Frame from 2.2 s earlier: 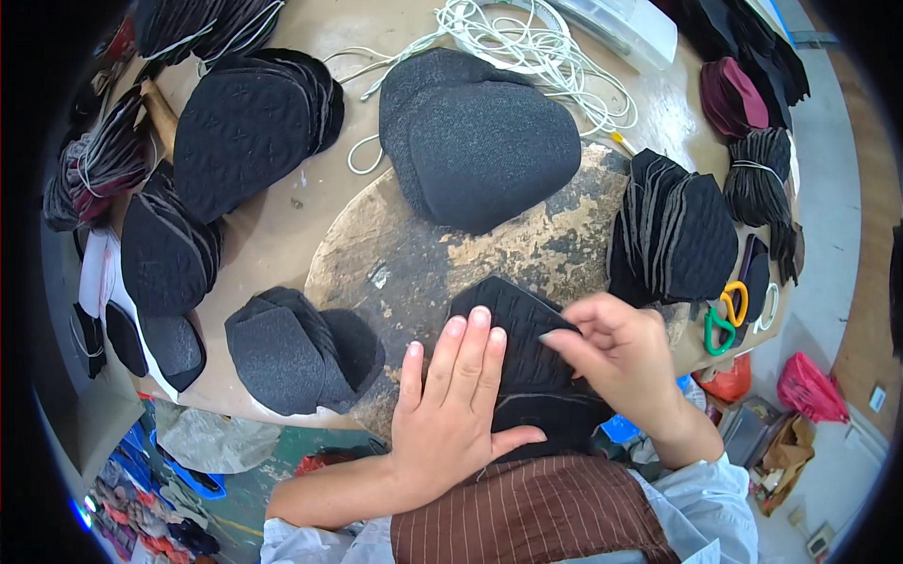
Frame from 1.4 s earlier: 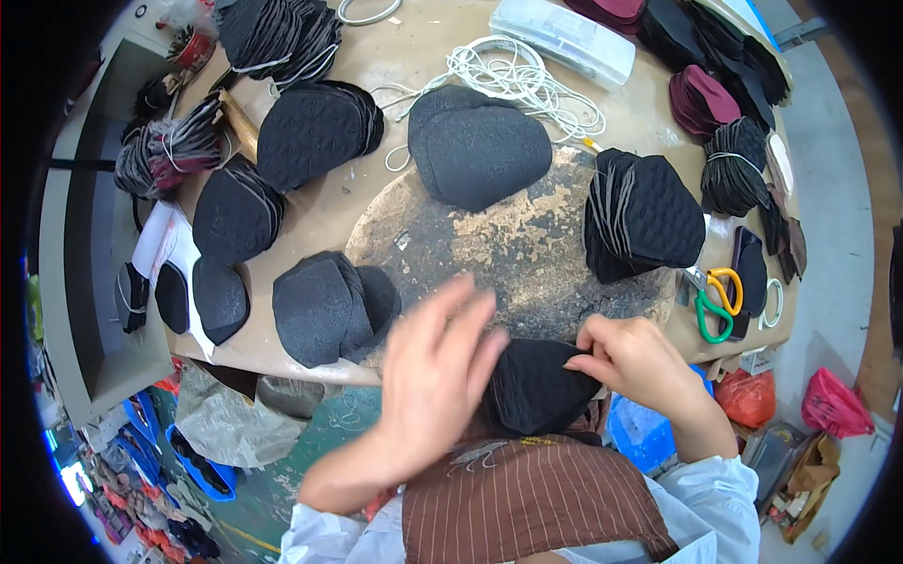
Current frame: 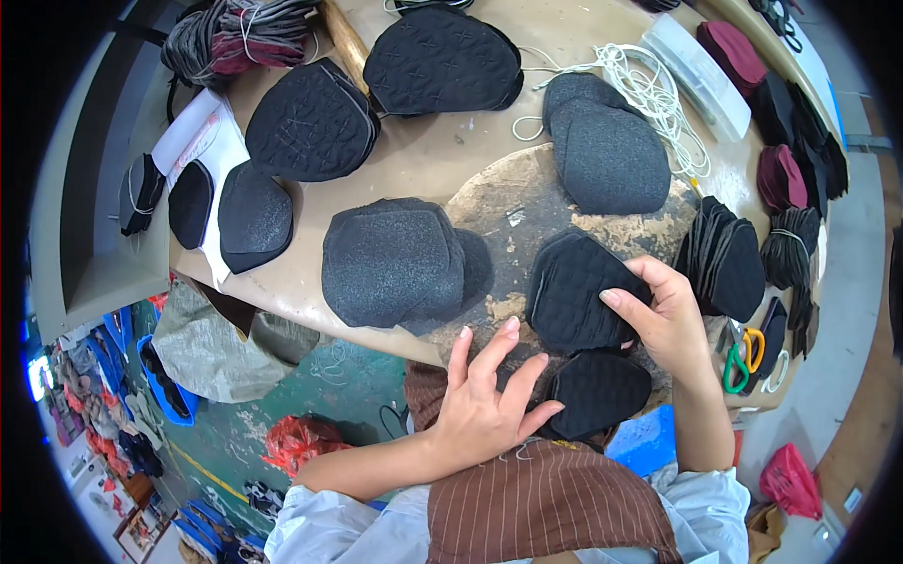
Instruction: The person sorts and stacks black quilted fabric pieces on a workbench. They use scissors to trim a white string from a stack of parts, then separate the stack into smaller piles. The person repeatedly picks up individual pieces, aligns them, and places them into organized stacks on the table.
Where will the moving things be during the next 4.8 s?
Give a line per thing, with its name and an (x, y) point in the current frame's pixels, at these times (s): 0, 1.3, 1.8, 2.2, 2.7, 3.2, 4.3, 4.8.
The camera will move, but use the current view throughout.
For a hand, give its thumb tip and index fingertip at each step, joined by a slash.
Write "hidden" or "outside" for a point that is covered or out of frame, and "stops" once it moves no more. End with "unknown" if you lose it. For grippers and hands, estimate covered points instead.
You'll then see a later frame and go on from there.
black quilted fabric piece: (586, 293) (584, 299) (595, 302) (601, 384) (589, 382) (555, 401) (600, 393) (600, 393)
black quilted fabric piece: (736, 271) (736, 271) (736, 271) (736, 271) (736, 271) (736, 271) (628, 298) (583, 275)
grey lining piece: (622, 160) (622, 160) (622, 160) (622, 160) (622, 160) (575, 293) (577, 271) (577, 271)
left hand: (549, 407)/(541, 358) (586, 402)/(559, 305) (571, 314)/(564, 215) (560, 367)/(562, 317) (554, 375)/(568, 329) (509, 384)/(525, 383) (553, 390)/(544, 330) (553, 394)/(541, 349)
right hand: (608, 294)/(609, 285) (612, 307)/(625, 297) (631, 314)/(655, 309) (655, 369)/(672, 350) (633, 341)/(618, 316) (594, 302)/(592, 291) (647, 288)/(656, 267) (588, 258)/(598, 242)

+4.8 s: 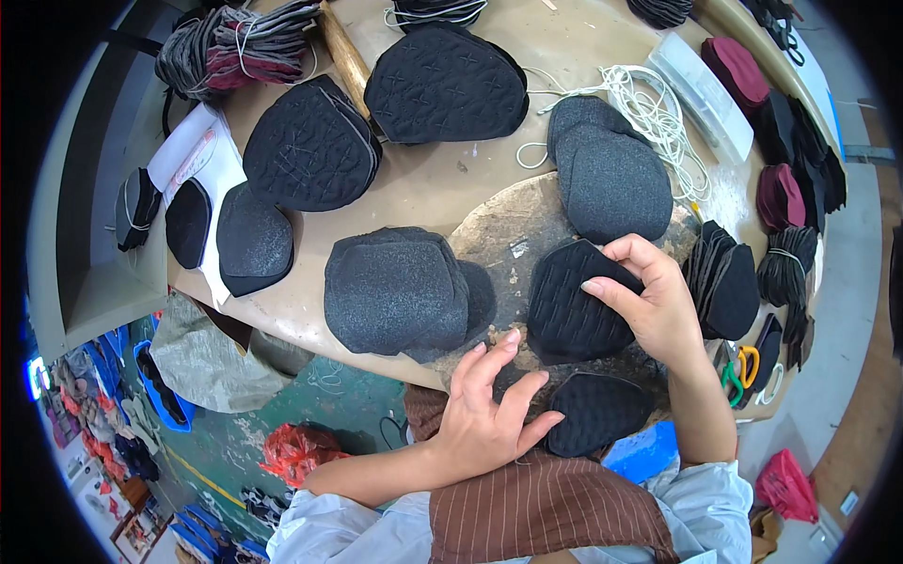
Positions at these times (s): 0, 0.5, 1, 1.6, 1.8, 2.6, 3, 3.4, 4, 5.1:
black quilted fabric piece: (583, 300) (581, 304) (575, 305) (570, 312) (572, 315) (589, 419) stops
black quilted fabric piece: (734, 290) (734, 290) (734, 290) (734, 290) (734, 290) (735, 317) (594, 314) stops
left hand: (552, 415)/(541, 374) (558, 419)/(544, 377) (570, 422)/(556, 355) (588, 372)/(579, 292) (566, 323)/(563, 242) (556, 426)/(548, 366) (547, 419)/(526, 375) (547, 415)/(528, 376) (557, 431)/(545, 388) (573, 332)/(589, 261)
right hand: (588, 286)/(599, 269) (585, 290)/(596, 265) (580, 290)/(591, 266) (616, 292)/(629, 288) (624, 322)/(647, 313) (729, 327)/(742, 316) (620, 315)/(618, 309) (603, 304)/(621, 308) (598, 301)/(619, 305) (621, 327)/(639, 330)

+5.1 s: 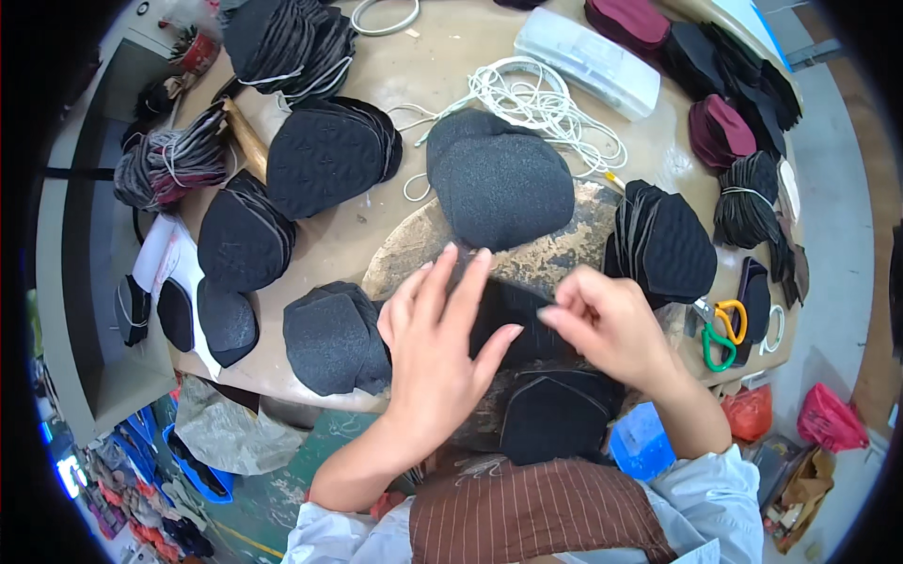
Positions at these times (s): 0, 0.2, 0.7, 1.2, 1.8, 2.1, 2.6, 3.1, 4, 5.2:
black quilted fabric piece: (514, 319) (547, 409) (539, 395) (539, 395) (539, 395) (539, 395) (539, 395) (539, 395) hidden hidden
black quilted fabric piece: (680, 248) (680, 248) (676, 242) (677, 268) (514, 292) (512, 293) (512, 289) (580, 202) (556, 405) (556, 405)
black quilted fabric piece: hidden hidden hidden hidden (671, 247) (671, 247) (671, 247) (674, 246) (679, 244) (496, 289)
grey lining piece: (509, 189) (509, 189) (510, 182) (509, 288) hidden hidden hidden hidden hidden hidden
grey lining piece: hidden hidden hidden (490, 180) (490, 180) (490, 180) (490, 180) (490, 180) (515, 199) hidden
left hand: (505, 338)/(495, 268) (520, 411)/(485, 351) (490, 232)/(492, 211) (501, 345)/(505, 314) (518, 423)/(499, 372) (522, 427)/(490, 367) (543, 407)/(496, 317) (488, 349)/(479, 302) (497, 259)/(499, 241) (526, 426)/(489, 360)
right hand: (549, 323)/(573, 320) (638, 340)/(655, 328) (681, 264)/(711, 222) (702, 278)/(709, 251) (539, 281)/(539, 268) (537, 285)/(540, 270) (537, 286)/(543, 270) (641, 244)/(649, 257) (692, 260)/(711, 231) (524, 273)/(522, 264)

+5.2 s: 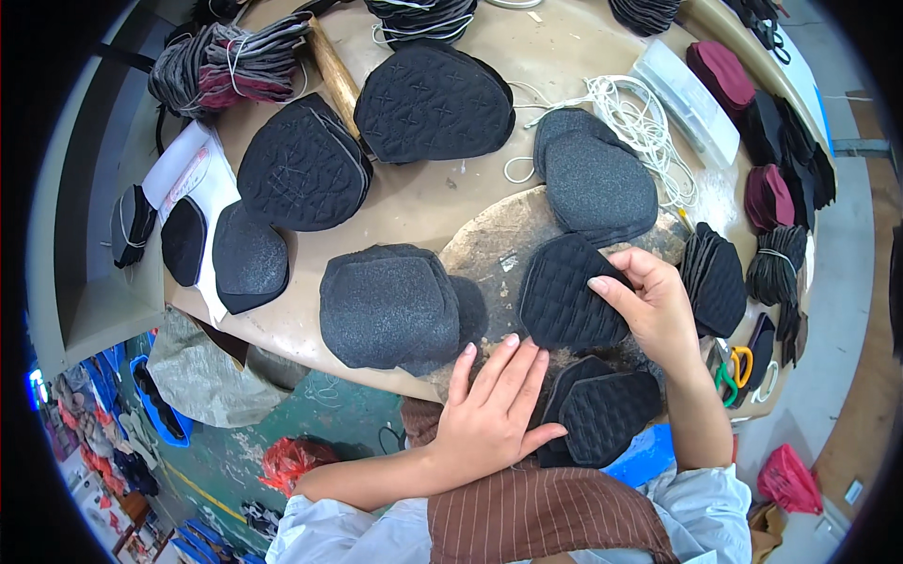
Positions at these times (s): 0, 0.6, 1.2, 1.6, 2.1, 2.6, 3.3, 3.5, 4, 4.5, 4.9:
black quilted fabric piece: (573, 292) (572, 293) (573, 288) (615, 418) (604, 418) (604, 418) (604, 418) (604, 418) (604, 418) (604, 418) hidden
black quilted fabric piece: (722, 286) (722, 286) (722, 286) (722, 286) (713, 282) (707, 302) (572, 304) (571, 305) (574, 305) (647, 304) (610, 414)
grey lining piece: (601, 186) (601, 186) (601, 186) (601, 186) (597, 184) (568, 297) hidden hidden hidden hidden hidden
left hand: (559, 429)/(540, 359) (566, 433)/(552, 358) (581, 347)/(585, 283) (584, 382)/(595, 317) (571, 225)/(568, 216) (547, 391)/(556, 348) (554, 440)/(547, 381) (557, 442)/(548, 379) (582, 405)/(552, 316) (585, 325)/(576, 238) (583, 235)/(581, 219)
right hand: (596, 283)/(594, 274) (589, 287)/(596, 273) (609, 290)/(625, 294) (646, 394)/(665, 364) (721, 306)/(745, 281) (728, 309)/(736, 279) (597, 300)/(599, 285) (595, 302)/(598, 286) (594, 301)/(601, 289) (671, 339)/(703, 315) (713, 333)/(728, 312)

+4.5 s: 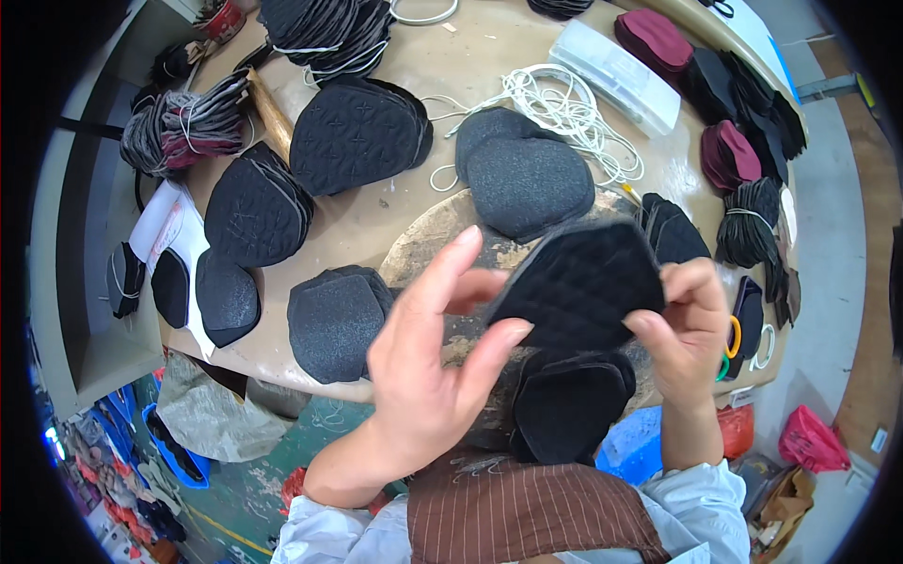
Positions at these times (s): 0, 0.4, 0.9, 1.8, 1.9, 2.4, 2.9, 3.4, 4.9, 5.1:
black quilted fabric piece: (581, 288) (574, 404) (574, 404) (574, 404) (574, 404) (574, 404) (574, 404) (574, 404) hidden hidden
black quilted fabric piece: (680, 237) (680, 237) (686, 259) (537, 303) (520, 303) (515, 305) (510, 299) (626, 227) hidden hidden
grey lining piece: (531, 185) (531, 183) (528, 181) (478, 297) hidden hidden hidden hidden hidden hidden
left hand: (515, 318)/(480, 235) (522, 231)/(518, 215) (517, 236)/(512, 226) (523, 427)/(511, 377) (526, 432)/(513, 381) (519, 432)/(504, 379) (545, 409)/(512, 330) (468, 385)/(451, 320) (537, 434)/(498, 320) (529, 444)/(481, 326)
right hand: (619, 320)/(651, 290) (682, 308)/(695, 283) (692, 270)/(715, 243) (566, 285)/(566, 271) (551, 282)/(551, 270) (543, 289)/(547, 273) (536, 293)/(549, 278) (663, 240)/(681, 203) (562, 433)/(618, 319) (608, 443)/(597, 323)

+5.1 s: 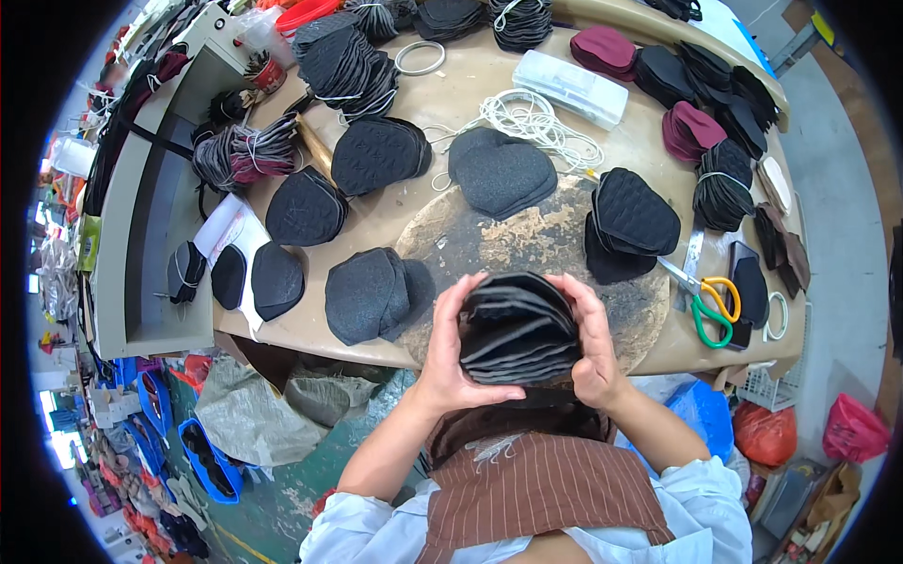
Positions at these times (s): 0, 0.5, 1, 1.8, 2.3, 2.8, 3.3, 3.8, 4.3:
black quilted fabric piece: (638, 211) (638, 211) (638, 211) (638, 211) (638, 211) (638, 211) (638, 211) (634, 211) (647, 230)
stack of black quilted pieces: (518, 330) (510, 345) (513, 349) (535, 352) (522, 325) (530, 323) (663, 148) (654, 147) (654, 147)
grey lining piece: (363, 296) (363, 296) (363, 296) (363, 296) (363, 296) (363, 296) (363, 296) (371, 292) (532, 318)
left hand: (520, 394)/(464, 276) (446, 338)/(455, 320) (524, 402)/(455, 299) (545, 356)/(525, 318) (509, 322)/(491, 298) (516, 323)/(501, 295) (387, 334)/(360, 301) (346, 295)/(348, 283) (534, 407)/(538, 362)
right hand: (580, 369)/(566, 275) (537, 417)/(547, 296) (529, 393)/(535, 315) (543, 314)/(549, 307) (596, 306)/(561, 275) (587, 307)/(572, 267) (680, 133)/(694, 132) (665, 217)/(670, 196) (675, 242)/(676, 228)

